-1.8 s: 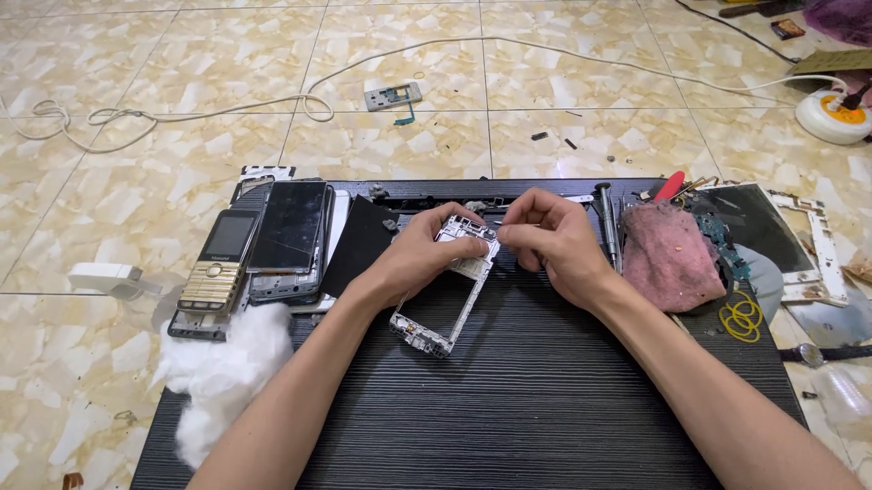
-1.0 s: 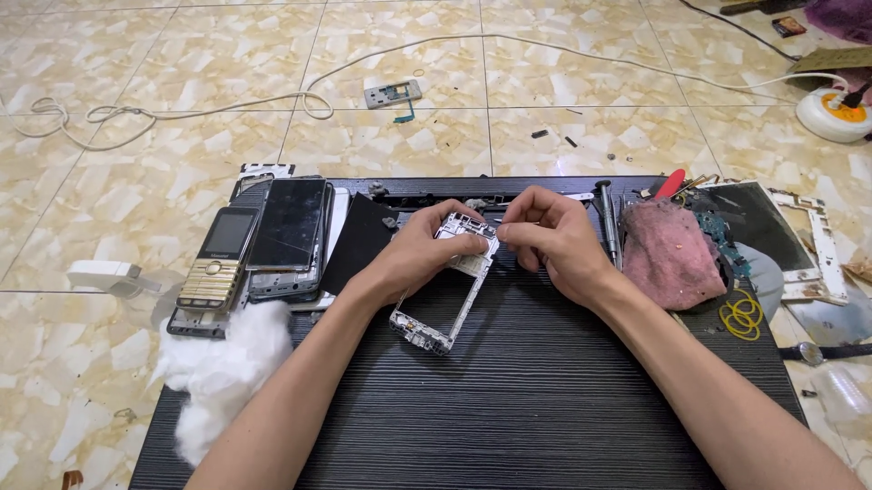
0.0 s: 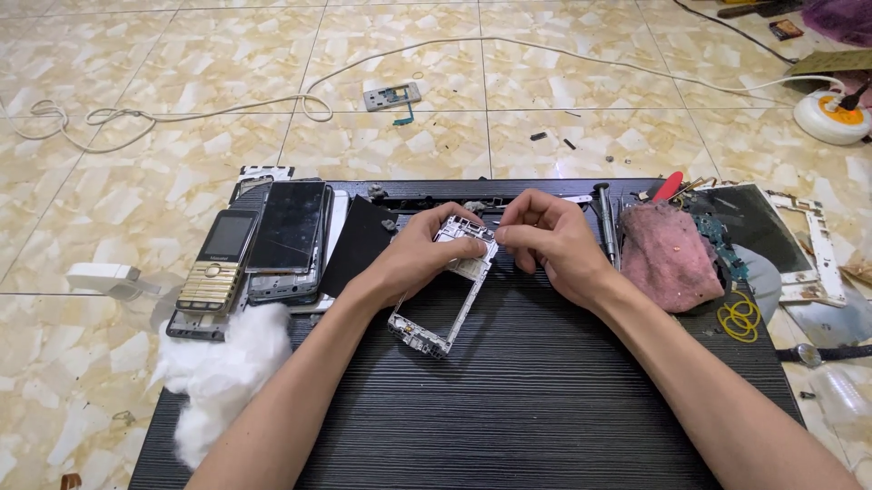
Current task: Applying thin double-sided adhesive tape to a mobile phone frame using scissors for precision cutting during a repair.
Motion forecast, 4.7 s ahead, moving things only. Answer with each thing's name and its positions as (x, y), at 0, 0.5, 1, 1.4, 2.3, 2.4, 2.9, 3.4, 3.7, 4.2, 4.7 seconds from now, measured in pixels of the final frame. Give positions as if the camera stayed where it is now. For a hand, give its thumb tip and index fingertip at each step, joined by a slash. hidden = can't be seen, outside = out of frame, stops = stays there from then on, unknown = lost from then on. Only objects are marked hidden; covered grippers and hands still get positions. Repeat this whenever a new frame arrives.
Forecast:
left hand: (484, 255)/(486, 228) (485, 253)/(484, 228) (486, 254)/(485, 227) (486, 254)/(485, 228) (485, 246)/(484, 225) (487, 245)/(483, 224) (480, 236)/(478, 220) stops
right hand: (498, 235)/(503, 224) (498, 236)/(502, 225) (498, 236)/(502, 227) (497, 236)/(502, 227) (495, 239)/(499, 228) (495, 238)/(499, 227) (499, 230)/(503, 216) (495, 235)/(506, 205) (498, 231)/(510, 193) (495, 237)/(502, 209) (492, 239)/(510, 238)

